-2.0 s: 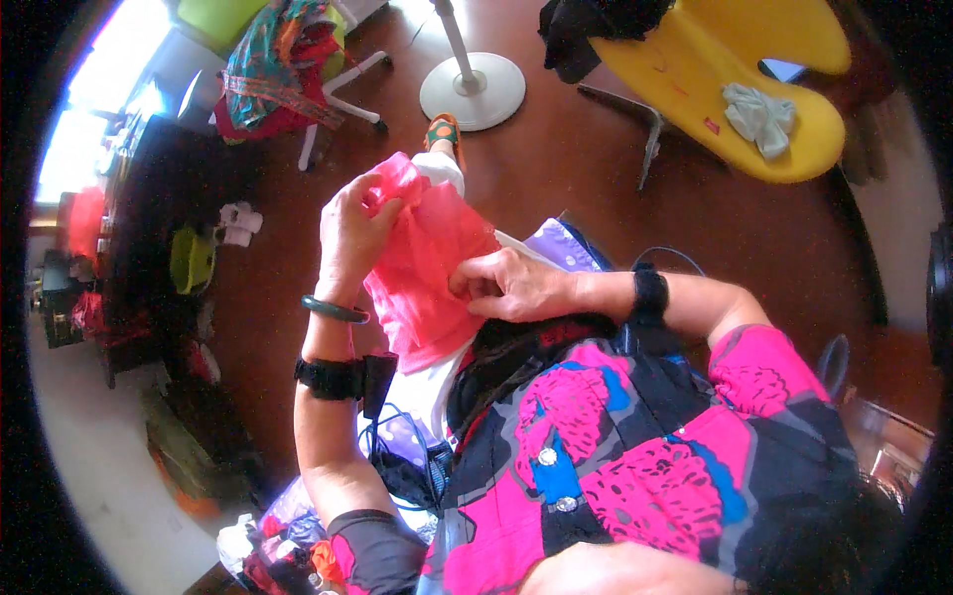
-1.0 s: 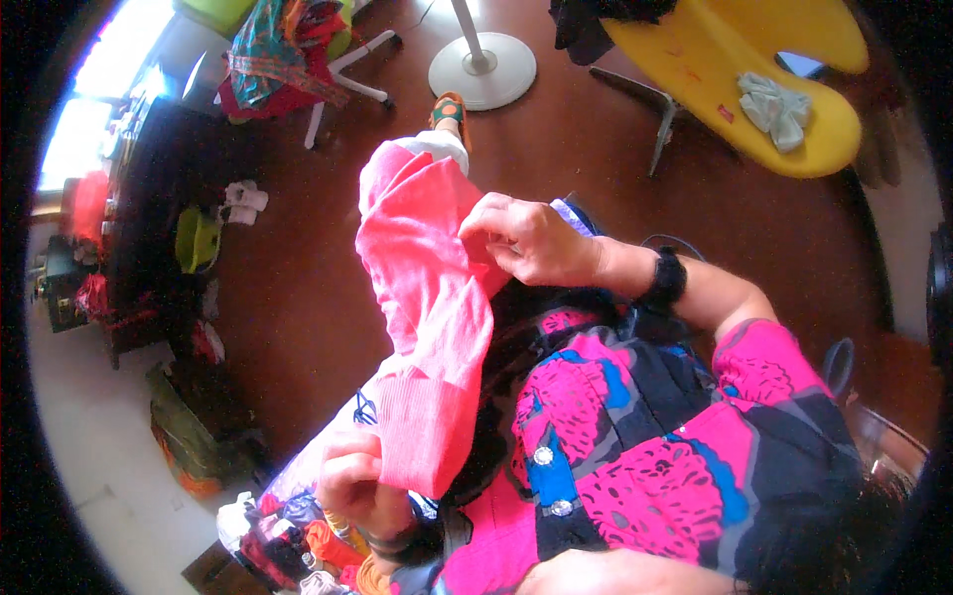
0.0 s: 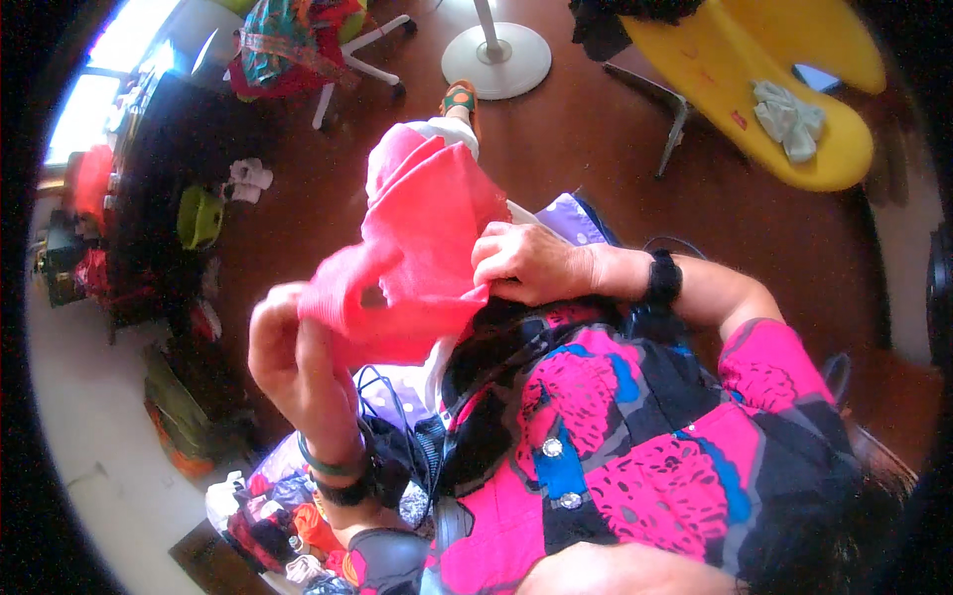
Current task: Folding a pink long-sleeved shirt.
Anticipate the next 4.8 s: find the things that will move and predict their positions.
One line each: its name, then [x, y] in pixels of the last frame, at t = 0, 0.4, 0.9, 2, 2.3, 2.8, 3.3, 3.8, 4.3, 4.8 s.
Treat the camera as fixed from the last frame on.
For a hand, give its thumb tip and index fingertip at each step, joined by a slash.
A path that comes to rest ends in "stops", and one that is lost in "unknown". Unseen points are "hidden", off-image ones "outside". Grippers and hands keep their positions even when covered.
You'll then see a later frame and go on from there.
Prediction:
pink long-sleeved shirt: [420, 253] [417, 229] [427, 223] [434, 239] [427, 228] [427, 224] [425, 237] [429, 236] [423, 245] [410, 248]
left hand: [315, 309]/[308, 302] [318, 170]/[296, 145] [454, 311]/[452, 290] [384, 296]/[379, 277] [410, 307]/[406, 303] [404, 311]/[399, 298] [367, 209]/[365, 201] [361, 202]/[345, 182] [339, 241]/[336, 219] [347, 289]/[346, 272]
right hand: [491, 290]/[487, 286] [481, 279]/[485, 268] [402, 167]/[418, 168] [404, 152]/[416, 146] [473, 281]/[489, 274] [489, 273]/[498, 267] [428, 185]/[436, 192] [408, 170]/[411, 144] [428, 194]/[400, 175] [448, 262]/[444, 253]

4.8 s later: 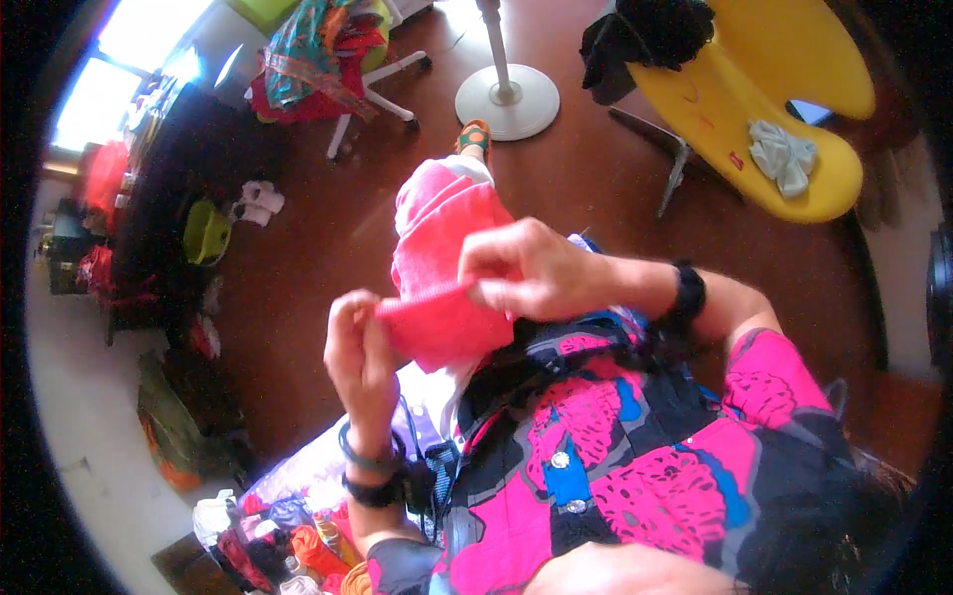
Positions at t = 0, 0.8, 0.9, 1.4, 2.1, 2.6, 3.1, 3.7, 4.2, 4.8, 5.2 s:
pink long-sleeved shirt: [442, 275] [468, 241] [470, 240] [469, 226] [463, 218] [455, 218] [440, 280] [455, 254] [465, 291] stops
left hand: [378, 310]/[377, 293] [483, 289]/[476, 245] [485, 292]/[477, 246] [487, 292]/[472, 236] [489, 272]/[477, 229] [490, 269]/[481, 226] [486, 287]/[474, 244] [488, 325]/[480, 290] [473, 347]/[467, 319] [389, 244]/[390, 230] [404, 250]/[411, 240]
right hand: [478, 290]/[475, 282] [447, 193]/[444, 175] [448, 194]/[443, 172] [431, 168]/[445, 166] [428, 132]/[424, 141] [390, 142]/[378, 135] [519, 344]/[503, 349] [445, 351]/[420, 338] [526, 390]/[507, 391] [481, 186]/[489, 194] [477, 195]/[490, 198]

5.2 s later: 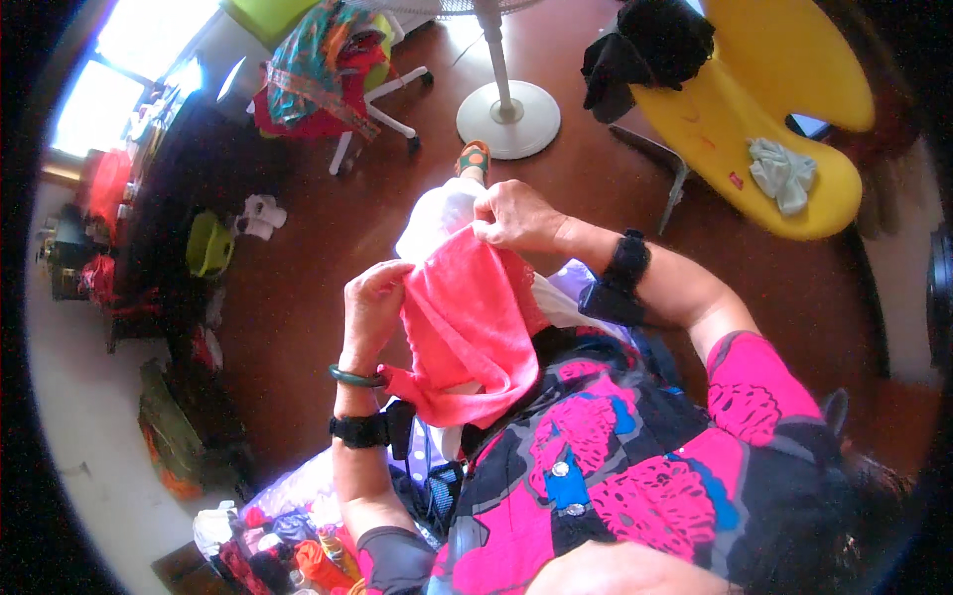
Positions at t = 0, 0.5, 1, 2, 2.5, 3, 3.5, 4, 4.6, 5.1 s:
pink long-sleeved shirt: [468, 324] [465, 318] [465, 302] [469, 320] [467, 317] [449, 300] [449, 306] [458, 301] [458, 286] [455, 273]
left hand: [406, 279]/[412, 269] [387, 292]/[388, 284] [421, 366]/[417, 347] [445, 393]/[437, 355] [451, 389]/[451, 380] [450, 388]/[451, 377] [448, 373]/[450, 373] [424, 367]/[434, 374] [487, 358]/[496, 325] [489, 352]/[479, 303]
right hand: [476, 224]/[489, 227] [493, 219]/[498, 226] [472, 413]/[456, 393] [487, 484]/[490, 489] [503, 482]/[498, 487] [441, 271]/[418, 266] [452, 294]/[442, 274] [479, 268]/[473, 251] [399, 200]/[402, 199] [382, 197]/[388, 188]

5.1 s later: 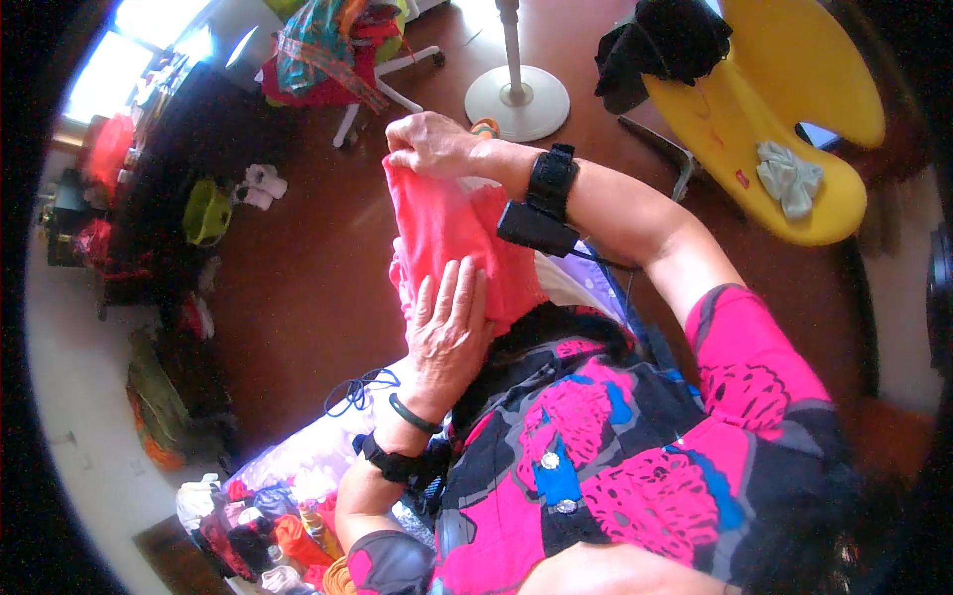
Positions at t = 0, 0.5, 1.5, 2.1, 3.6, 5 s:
pink long-sleeved shirt: [459, 242] [463, 264] [459, 265] [463, 264] [464, 284] [482, 262]
left hand: [487, 325]/[480, 273] [434, 313]/[427, 281] [422, 343]/[423, 332] [423, 249]/[403, 213] [417, 241]/[416, 236] [487, 288]/[472, 242]
right hand: [390, 162]/[397, 153] [444, 185]/[450, 171] [516, 326]/[521, 322] [454, 219]/[449, 178] [476, 233]/[480, 243] [509, 263]/[487, 241]

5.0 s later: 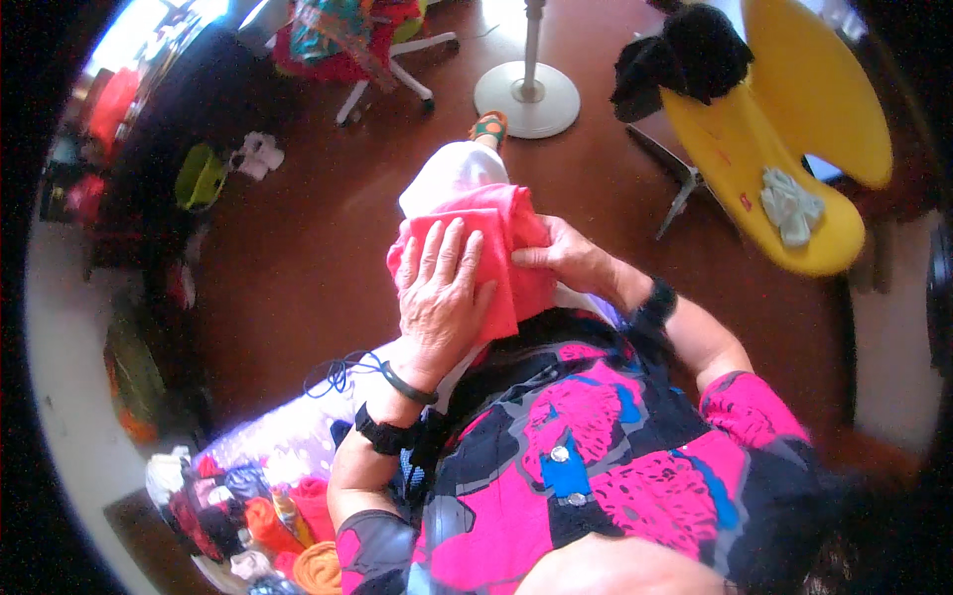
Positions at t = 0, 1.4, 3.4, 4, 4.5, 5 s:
pink long-sleeved shirt: [484, 256] [404, 269] [431, 259] [320, 163] [323, 27] [449, 259]
left hand: [487, 282]/[476, 233] [355, 310]/[390, 275] [458, 320]/[430, 270] [254, 164]/[255, 141] [232, 75]/[231, 47] [424, 340]/[417, 302]
right hand: [513, 259]/[490, 235] [449, 231]/[438, 217] [488, 246]/[436, 219] [346, 96]/[330, 75] outside [510, 307]/[497, 296]

